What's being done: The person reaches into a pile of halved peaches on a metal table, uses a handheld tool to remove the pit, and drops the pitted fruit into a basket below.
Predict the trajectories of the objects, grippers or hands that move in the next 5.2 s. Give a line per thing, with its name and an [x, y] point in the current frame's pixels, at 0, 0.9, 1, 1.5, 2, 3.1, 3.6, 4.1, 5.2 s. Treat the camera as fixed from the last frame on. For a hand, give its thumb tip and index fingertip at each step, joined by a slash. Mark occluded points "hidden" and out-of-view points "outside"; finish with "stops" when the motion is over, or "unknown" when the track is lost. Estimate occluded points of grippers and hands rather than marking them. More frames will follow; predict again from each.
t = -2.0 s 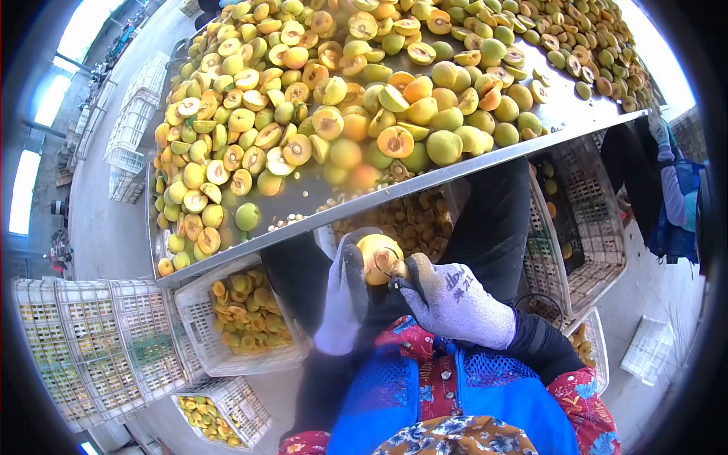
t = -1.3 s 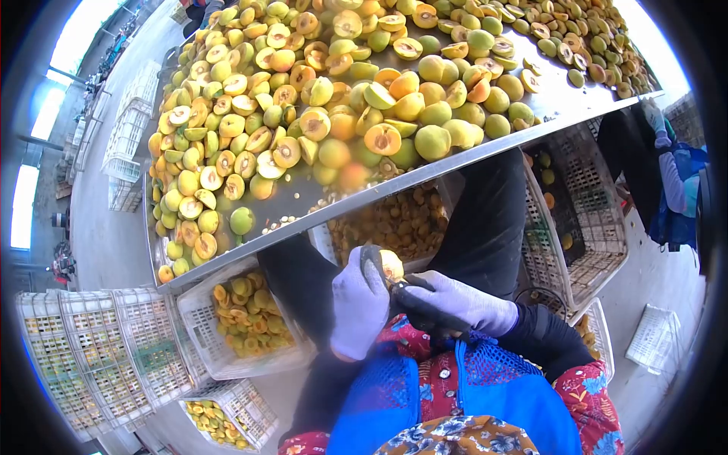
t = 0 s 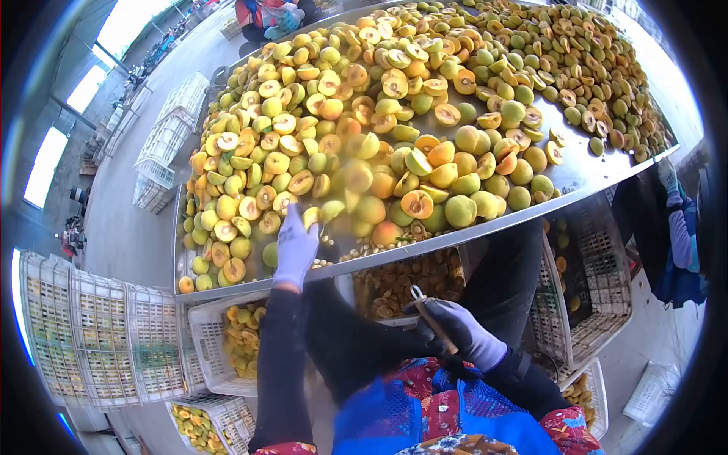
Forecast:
wooden-handled pitting tool: [433, 321] [413, 325] [417, 325] [420, 323] [416, 325] [433, 316] [421, 307] [390, 297] [425, 318]
yellow-green peach half: hidden [338, 234] [338, 234] [338, 234] [338, 234] [338, 234] [338, 230] [375, 282] [405, 292]
left hand: [314, 225]/[296, 203] [384, 303]/[392, 291] [390, 303]/[396, 288] [383, 296]/[398, 290] [387, 301]/[397, 291] [370, 291]/[376, 283] [347, 237]/[329, 217] [344, 259]/[376, 266] [401, 278]/[413, 280]
right hand: [428, 302]/[408, 311] [413, 337]/[411, 340] [416, 335]/[412, 338] [421, 337]/[432, 326] [411, 335]/[414, 330] [436, 299]/[429, 325] [413, 286]/[408, 310] [392, 308]/[401, 298] [423, 298]/[417, 324]

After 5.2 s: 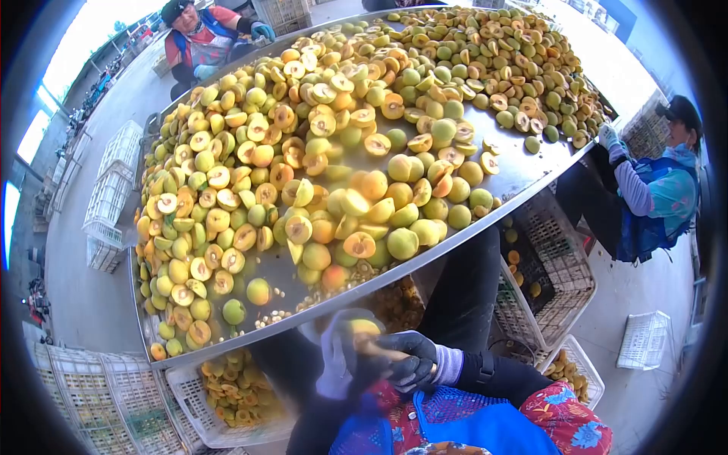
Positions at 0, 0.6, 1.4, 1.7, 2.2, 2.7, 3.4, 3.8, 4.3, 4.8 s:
wooden-handled pitting tool: [388, 354] [374, 328] [352, 342] [356, 352] [365, 354] [376, 340] [373, 355] [391, 362] [392, 359] [392, 353]
yellow-green peach half: [364, 334] [286, 352] hidden hidden hidden hidden hidden hidden hidden hidden
yellow blushed peach half: [258, 291] [258, 291] [322, 331] [343, 339] [353, 340] [346, 331] [354, 334] [358, 335] [326, 343] hidden
left hand: [357, 326]/[368, 322] [270, 347]/[264, 345] [287, 316]/[320, 310] [316, 325]/[340, 323] [333, 330]/[348, 326] [329, 323]/[342, 313] [343, 341]/[346, 313] [347, 329]/[357, 322] [302, 336]/[316, 332] [241, 304]/[219, 302]
right hand: [381, 335]/[382, 362] [378, 316]/[367, 338] [357, 350]/[357, 338] [361, 361]/[366, 350] [370, 360]/[375, 353] [378, 346]/[379, 341] [370, 345]/[367, 370] [376, 342]/[375, 367] [386, 337]/[383, 360] [383, 334]/[375, 353]

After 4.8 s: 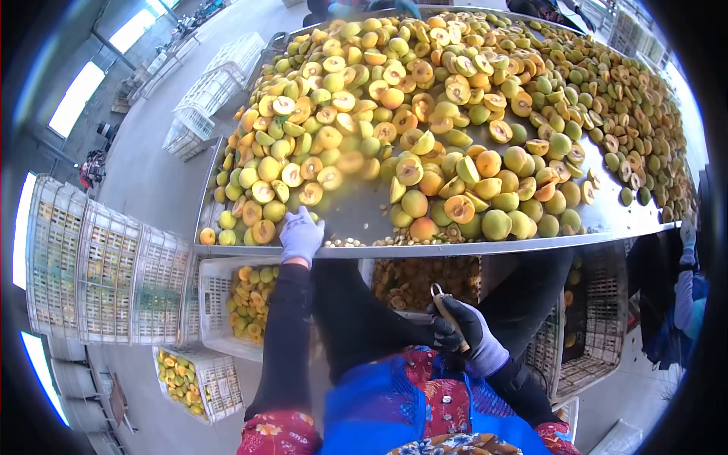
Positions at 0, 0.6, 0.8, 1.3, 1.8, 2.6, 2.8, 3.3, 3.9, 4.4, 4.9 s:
wooden-handled pitting tool: [449, 318] [423, 301] [424, 302] [453, 334] [472, 319] [456, 303] [437, 306] [434, 313] [435, 316] [433, 320] [456, 339]
green peach half: [308, 218] [412, 279] [415, 283] [434, 289] hidden hidden hidden hidden hidden hidden hidden
yellow peach half: hidden hidden hidden hidden hidden [396, 239] [420, 277] [431, 292] [427, 299] [428, 302] [433, 306]
left hand: [320, 220]/[299, 211] [391, 256]/[415, 261] [395, 264]/[414, 263] [421, 271]/[435, 273] [367, 270]/[360, 265] [391, 224]/[395, 221] [402, 255]/[422, 254] [423, 282]/[423, 272] [413, 281]/[426, 279] [414, 283]/[427, 280] [422, 293]/[433, 289]
right hand: [450, 296]/[433, 312] [425, 313]/[434, 304] [425, 311]/[431, 307] [444, 305]/[433, 328] [475, 298]/[468, 319] [454, 309]/[451, 306] [440, 320]/[446, 304] [432, 323]/[440, 316] [435, 325]/[443, 317] [432, 333]/[440, 322] [452, 315]/[443, 336]

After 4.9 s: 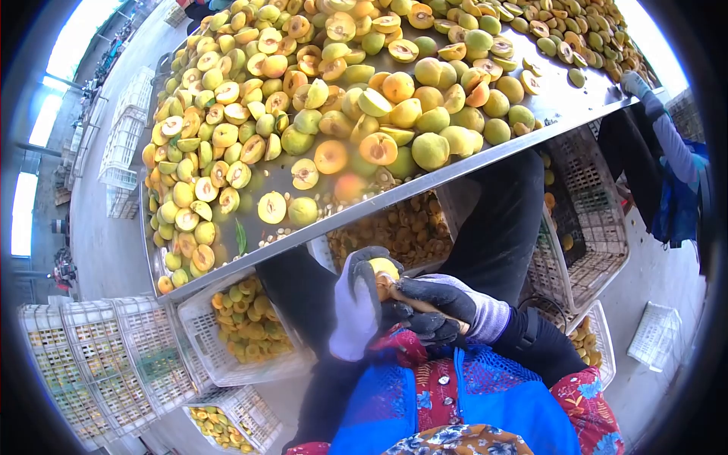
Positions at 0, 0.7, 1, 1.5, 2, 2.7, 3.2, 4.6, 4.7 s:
wooden-handled pitting tool: [423, 307] [414, 264] [411, 273] [376, 276] [386, 290] [406, 295] [426, 307] [411, 271] [410, 271]
yellow peach half: [383, 274] [241, 294] hidden hidden hidden hidden hidden hidden hidden
pale yellow peach half: [271, 207] [271, 207] [274, 203] [352, 260] [369, 269] [387, 270] [399, 276] hidden hidden
left hand: [362, 265]/[378, 254] [248, 290]/[219, 285] [276, 206]/[257, 192] [322, 241]/[350, 232] [344, 255]/[362, 250] [373, 264]/[381, 252] [385, 267]/[402, 261] [258, 261]/[234, 256] [289, 222]/[261, 213]
right hand: [407, 280]/[405, 308] [407, 243]/[397, 263] [400, 250]/[387, 271] [382, 290]/[389, 274] [388, 306]/[389, 297] [401, 299]/[396, 314] [412, 282]/[407, 311] [401, 247]/[385, 247] [399, 245]/[384, 239]

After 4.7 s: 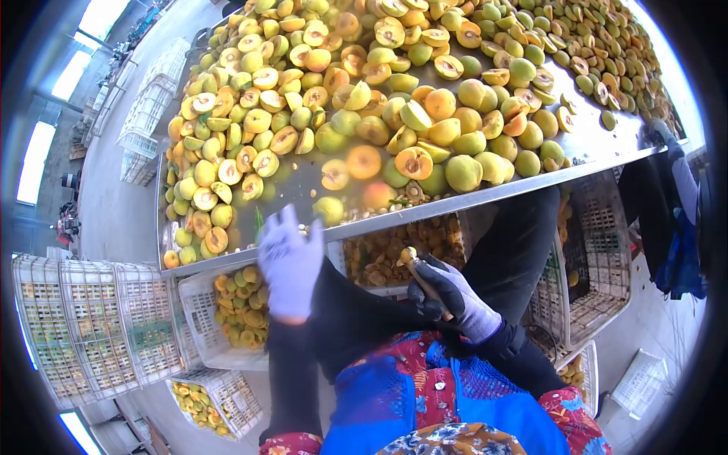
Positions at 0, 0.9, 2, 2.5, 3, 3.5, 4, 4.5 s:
wooden-handled pitting tool: [428, 288] [403, 295] hidden hidden hidden [437, 306] [411, 290] [411, 305]
yellow-green peach half: [328, 210] [386, 275] hidden hidden hidden hidden hidden hidden
yellow-orange peach half: [334, 174] [334, 174] hidden hidden hidden hidden [362, 255] [389, 293]
left hand: [315, 221]/[287, 207] [351, 251]/[388, 254] [445, 254]/[442, 243] [470, 259]/[458, 243] unknown
right hand: [422, 262]/[406, 253] [404, 311]/[416, 292] [454, 295]/[439, 296] [461, 296]/[455, 277] unknown

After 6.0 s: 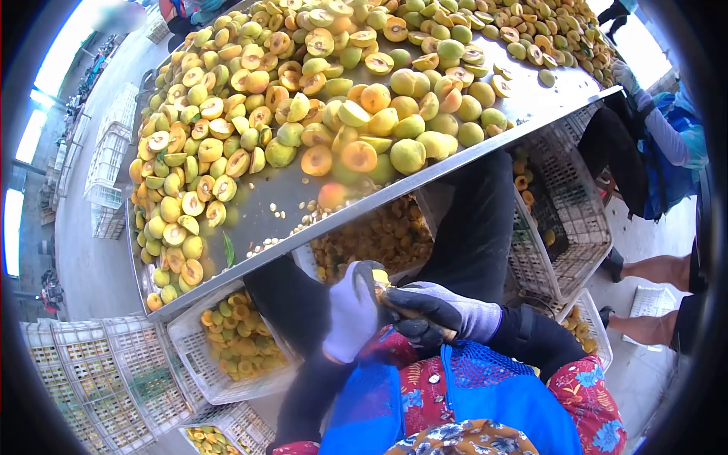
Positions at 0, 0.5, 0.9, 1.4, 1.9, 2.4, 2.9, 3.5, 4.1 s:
wooden-handled pitting tool: [413, 314] [420, 312] [418, 315] [406, 268] [412, 258] [419, 280] [399, 255] [379, 292] [383, 292]
red-blushed peach half: [332, 196] [332, 196] [332, 196] [332, 196] [323, 186] [356, 250] [350, 263] [359, 279] [366, 272]
left hand: [362, 272]/[374, 267] [379, 274]/[389, 273] [376, 276]/[385, 267] [249, 272]/[228, 262] [331, 192]/[313, 178] [371, 258]/[357, 233] [335, 250]/[348, 238] [326, 261]/[356, 259] [341, 260]/[361, 260]
right hand: [393, 290]/[396, 313] [401, 291]/[407, 317] [396, 291]/[398, 320] [396, 244]/[390, 266] [407, 236]/[388, 243] [405, 250]/[389, 272] [396, 253]/[386, 263] [381, 304]/[388, 286] [379, 287]/[382, 310]

